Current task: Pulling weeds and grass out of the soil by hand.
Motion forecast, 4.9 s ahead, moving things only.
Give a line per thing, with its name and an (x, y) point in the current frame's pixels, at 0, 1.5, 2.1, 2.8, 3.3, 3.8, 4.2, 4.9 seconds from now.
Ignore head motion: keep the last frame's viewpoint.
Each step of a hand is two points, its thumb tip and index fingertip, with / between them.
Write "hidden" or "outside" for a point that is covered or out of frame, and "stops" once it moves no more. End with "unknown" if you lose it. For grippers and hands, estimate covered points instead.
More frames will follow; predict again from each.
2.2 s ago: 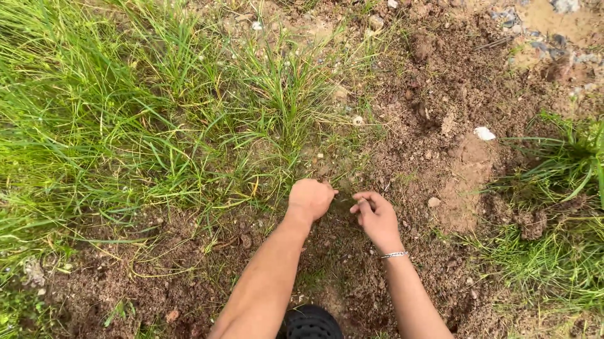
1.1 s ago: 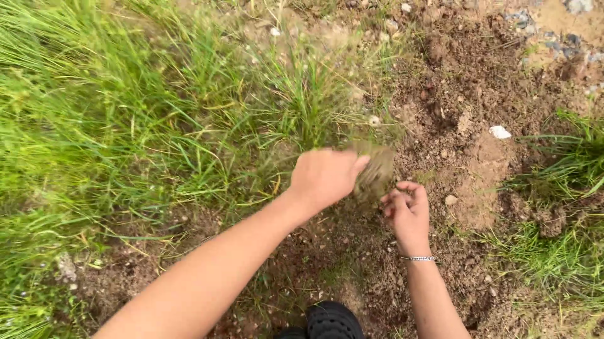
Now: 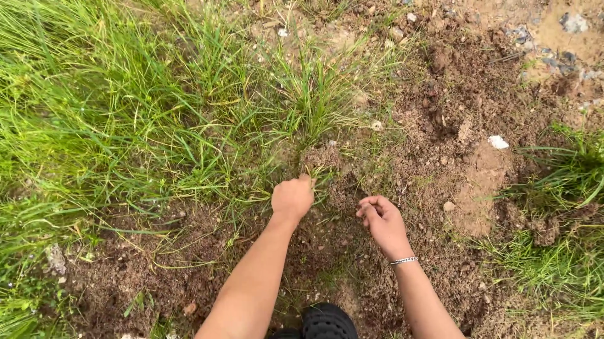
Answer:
grass clump with muddy roots: (319, 164) (248, 178) (249, 181) (442, 190) (597, 205) hidden hidden hidden
small grass tuft with roots: hidden (324, 138) (312, 144) (479, 210) outside hidden hidden hidden
left hand: (308, 184)/(301, 187) (246, 188)/(245, 205) (251, 194)/(250, 209) (444, 208)/(421, 220) (579, 231)/(557, 216) (403, 211)/(403, 186) (325, 174)/(338, 142) (285, 177)/(279, 194)
right hand: (365, 206)/(359, 206) (296, 150)/(308, 139) (303, 159)/(313, 164) (490, 212)/(488, 236) outside (459, 198)/(465, 188) (357, 162)/(351, 156) (320, 147)/(330, 142)

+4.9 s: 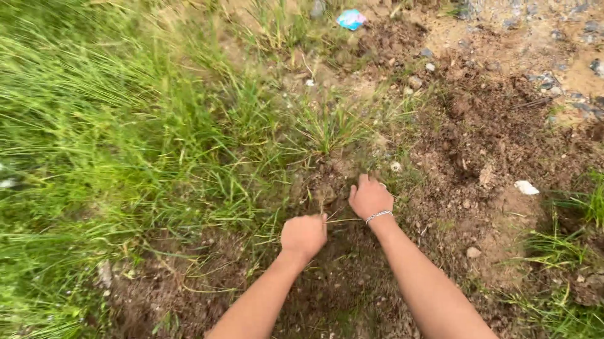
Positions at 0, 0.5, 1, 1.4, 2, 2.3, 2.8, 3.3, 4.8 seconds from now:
bunch of long grass with soil clod: (319, 205) (253, 222) (273, 232) (264, 246) (251, 264) (265, 190) (262, 195) (271, 190) (139, 243)
left hand: (317, 212)/(310, 228) (305, 264)/(273, 211) (281, 239)/(280, 244) (281, 255)/(283, 260) (240, 268)/(225, 276) (252, 214)/(236, 225) (257, 223)/(237, 194) (249, 211)/(249, 208) (123, 273)/(127, 274)
right hand: (352, 186)/(362, 182) (319, 214)/(319, 210) (330, 224)/(332, 222) (326, 236)/(327, 238) (309, 242)/(310, 242) (306, 225)/(308, 221) (297, 244)/(305, 246) (286, 237)/(291, 237) (192, 202)/(213, 196)

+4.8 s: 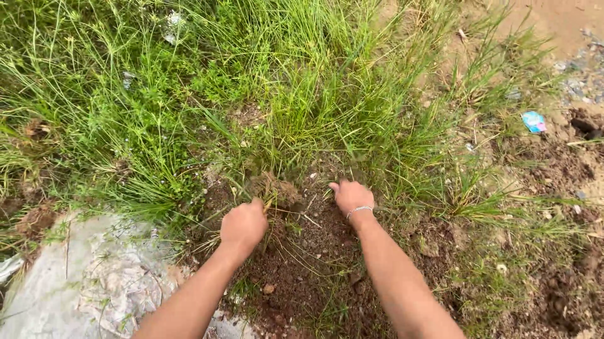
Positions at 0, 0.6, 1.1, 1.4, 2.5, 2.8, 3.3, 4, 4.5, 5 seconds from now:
bunch of long grass with soil clod: (274, 191) (295, 192) (353, 182) (355, 198) (559, 294) outside outside hidden hidden hidden
grass clump with dark roots: (343, 183) (386, 224) (398, 220) (396, 235) (580, 338) outside outside hidden hidden hidden
handful of short weeds: hidden hidden hidden hidden hidden hidden hidden hidden (521, 285) (495, 306)
left hand: (257, 210)/(254, 212) (294, 208)/(290, 213) (351, 205)/(347, 208) (349, 200)/(344, 206) (569, 305)/(562, 296) outside outside outside (532, 319)/(529, 290) (503, 317)/(483, 307)
right hand: (330, 186)/(344, 192) (395, 210)/(402, 237) (409, 232)/(404, 246) (417, 224)/(409, 244) outside outside outside outside outside/(549, 332) outside

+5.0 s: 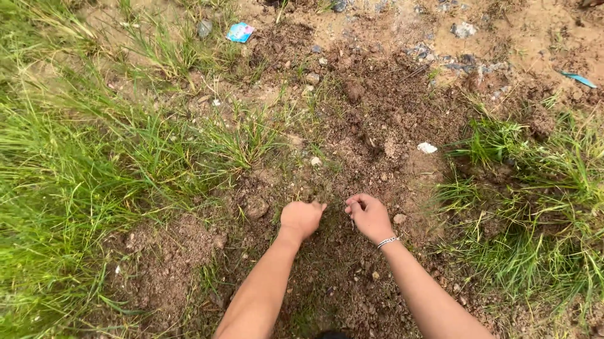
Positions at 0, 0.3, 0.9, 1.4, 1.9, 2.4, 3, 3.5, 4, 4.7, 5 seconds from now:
handful of short weeds: (313, 202) (297, 213) (272, 243) (287, 247) (284, 267) (280, 286) (281, 294) (300, 313) (290, 310) (283, 270) (300, 269)
handful of thin grass sprouts: hidden hidden (332, 223) (354, 240) (338, 256) (335, 280) (322, 287) (312, 303) (320, 301) (327, 263) (329, 265)
left hand: (321, 204)/(311, 209) (317, 223)/(307, 234) (294, 240)/(263, 243) (299, 258)/(291, 264) (287, 271)/(283, 283) (315, 305)/(294, 317) (288, 310)/(280, 322) (300, 322)/(296, 324) (296, 314)/(290, 336) (291, 272)/(286, 289) (306, 270)/(303, 288)
right hand: (351, 201)/(347, 203) (338, 231)/(329, 242) (330, 226)/(339, 233) (351, 244)/(361, 253) (334, 263)/(345, 274) (333, 276)/(341, 289) (318, 312)/(323, 298) (315, 303)/(315, 300) (314, 306)/(326, 301) (319, 271)/(330, 261) (321, 267)/(327, 268)

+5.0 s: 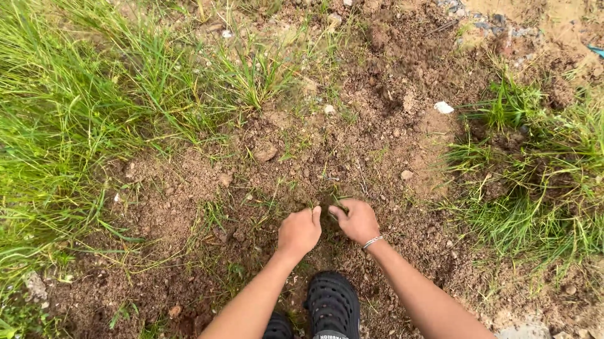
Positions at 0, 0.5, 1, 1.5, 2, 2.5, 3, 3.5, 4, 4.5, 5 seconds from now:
handful of short weeds: (311, 206) (317, 186) (332, 178) (544, 134) hidden hidden hidden hidden hidden hidden hidden
handful of thin grass sprouts: (339, 207) (366, 191) (381, 193) (569, 152) hidden hidden hidden hidden hidden hidden hidden
small weed with soil clod: hidden hidden hidden hidden hidden (308, 138) (301, 126) (299, 131) (337, 168) (362, 164) (570, 121)
left hand: (318, 208)/(311, 225) (328, 190)/(317, 197) (334, 187)/(331, 189) (546, 140)/(524, 137) (341, 151)/(337, 148) (318, 147)/(287, 133) (297, 126)/(307, 132) (287, 130)/(300, 138) (299, 138)/(304, 160) (362, 164)/(358, 180) (564, 131)/(544, 128)
right hand: (331, 208)/(336, 210) (356, 191)/(364, 189) (370, 188)/(375, 193) (551, 153)/(547, 148) (383, 169)/(401, 147) (386, 154)/(383, 151) (377, 161)/(374, 158) (376, 167)/(373, 162) (401, 164)/(397, 159) (429, 185)/(425, 183) (543, 157)/(554, 143)

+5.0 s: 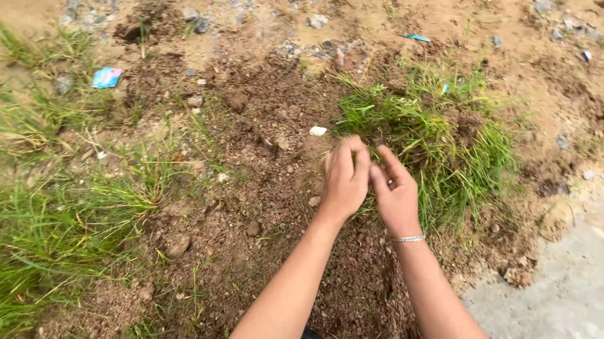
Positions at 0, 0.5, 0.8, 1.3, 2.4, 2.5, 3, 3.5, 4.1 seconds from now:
spiky grass tuft: (149, 193) (149, 193) (149, 193) (149, 193) (177, 199) (179, 200) (175, 208) (174, 223) (210, 170)
leafy grass tuft with roots: hidden hidden hidden (40, 294) (65, 278) (74, 276) (86, 278) (60, 291) (33, 218)
left hand: (360, 153)/(354, 152) (293, 226)/(277, 208) (205, 285)/(192, 258) outside/(62, 328) (105, 272)/(82, 273) (111, 269)/(87, 275) (105, 273)/(105, 283) (78, 294)/(75, 310) (13, 238)/(29, 256)
right hand: (368, 173)/(372, 157) (323, 203)/(321, 188) (250, 227)/(245, 216) (171, 274)/(173, 264) (137, 224)/(148, 210) (142, 222)/(154, 209) (154, 224)/(168, 222) (158, 229)/(181, 228) (177, 176)/(221, 179)

